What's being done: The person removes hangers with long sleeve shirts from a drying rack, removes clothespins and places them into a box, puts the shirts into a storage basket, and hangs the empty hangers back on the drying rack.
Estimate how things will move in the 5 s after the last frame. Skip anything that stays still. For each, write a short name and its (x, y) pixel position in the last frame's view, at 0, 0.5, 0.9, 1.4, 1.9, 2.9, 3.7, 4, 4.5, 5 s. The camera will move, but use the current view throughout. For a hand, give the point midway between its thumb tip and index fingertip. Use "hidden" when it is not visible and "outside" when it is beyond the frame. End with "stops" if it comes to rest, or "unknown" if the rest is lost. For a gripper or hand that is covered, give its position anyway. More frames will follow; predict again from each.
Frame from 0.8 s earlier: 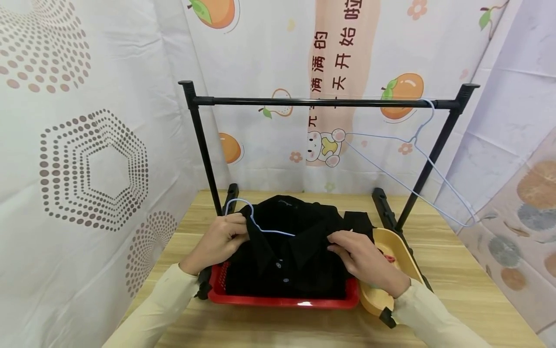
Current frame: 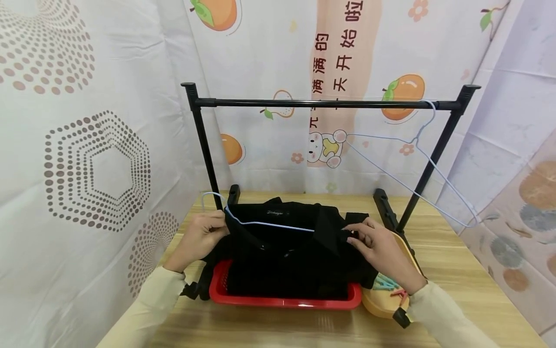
light blue wire hanger: (242, 233) (243, 232) (245, 230) (246, 231) (250, 233) (263, 238) (296, 230) (303, 228) (309, 228) (331, 206)
left hand: (222, 236) (228, 231) (231, 231) (233, 229) (234, 232) (236, 239) (229, 245) (227, 246) (228, 251) (230, 259)
right hand: (348, 237) (338, 246) (334, 255) (327, 247) (328, 240) (337, 242) (368, 237) (376, 236) (382, 234) (396, 229)

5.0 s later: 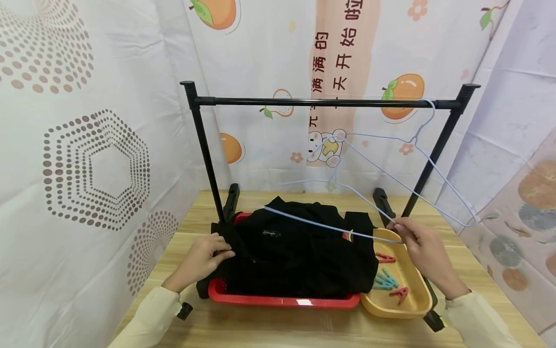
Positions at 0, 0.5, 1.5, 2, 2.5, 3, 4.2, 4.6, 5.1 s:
light blue wire hanger: (330, 205) (337, 192) (388, 154) (386, 158) (385, 162) stops
left hand: (229, 257) (234, 264) (216, 257) (215, 264) (211, 266) (210, 265) (209, 247) (233, 232) (239, 283)
right hand: (395, 228) (405, 222) (444, 195) (442, 200) (438, 203) (442, 208) (363, 272) (352, 225) (312, 281)

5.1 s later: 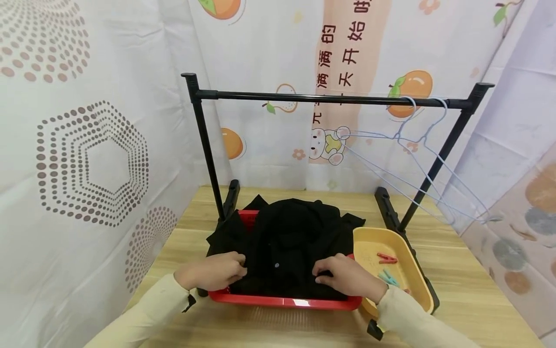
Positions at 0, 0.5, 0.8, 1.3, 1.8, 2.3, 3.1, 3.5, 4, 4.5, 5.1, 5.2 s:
left hand: (239, 283) (219, 238) (215, 234) (217, 230) (236, 205) (255, 266) (240, 214) (240, 214) (242, 203) (252, 240) (247, 281) (245, 270)
right hand: (314, 283) (341, 236) (346, 231) (346, 231) (335, 201) (307, 262) (334, 213) (327, 218) (324, 208) (310, 244) (307, 299) (308, 291)

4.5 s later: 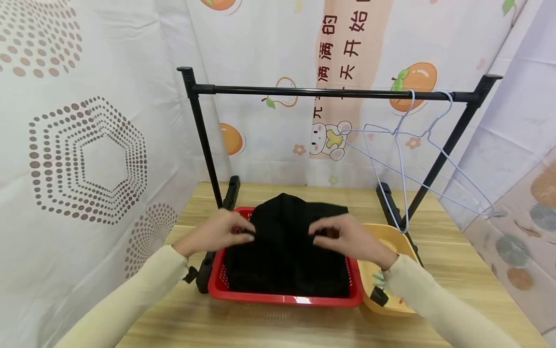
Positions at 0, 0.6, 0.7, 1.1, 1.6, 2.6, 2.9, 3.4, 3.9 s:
black long-sleeve shirt: (286, 246) (290, 247) (290, 247) (288, 247) (288, 247) (287, 251) (286, 259) (286, 261) hidden
left hand: (251, 238) (246, 279) (245, 268) (253, 212) (259, 213) (233, 246) (225, 265) (233, 276) unknown
right hand: (310, 242) (307, 297) (308, 289) (331, 222) (340, 226) (335, 241) (340, 276) (336, 288) unknown

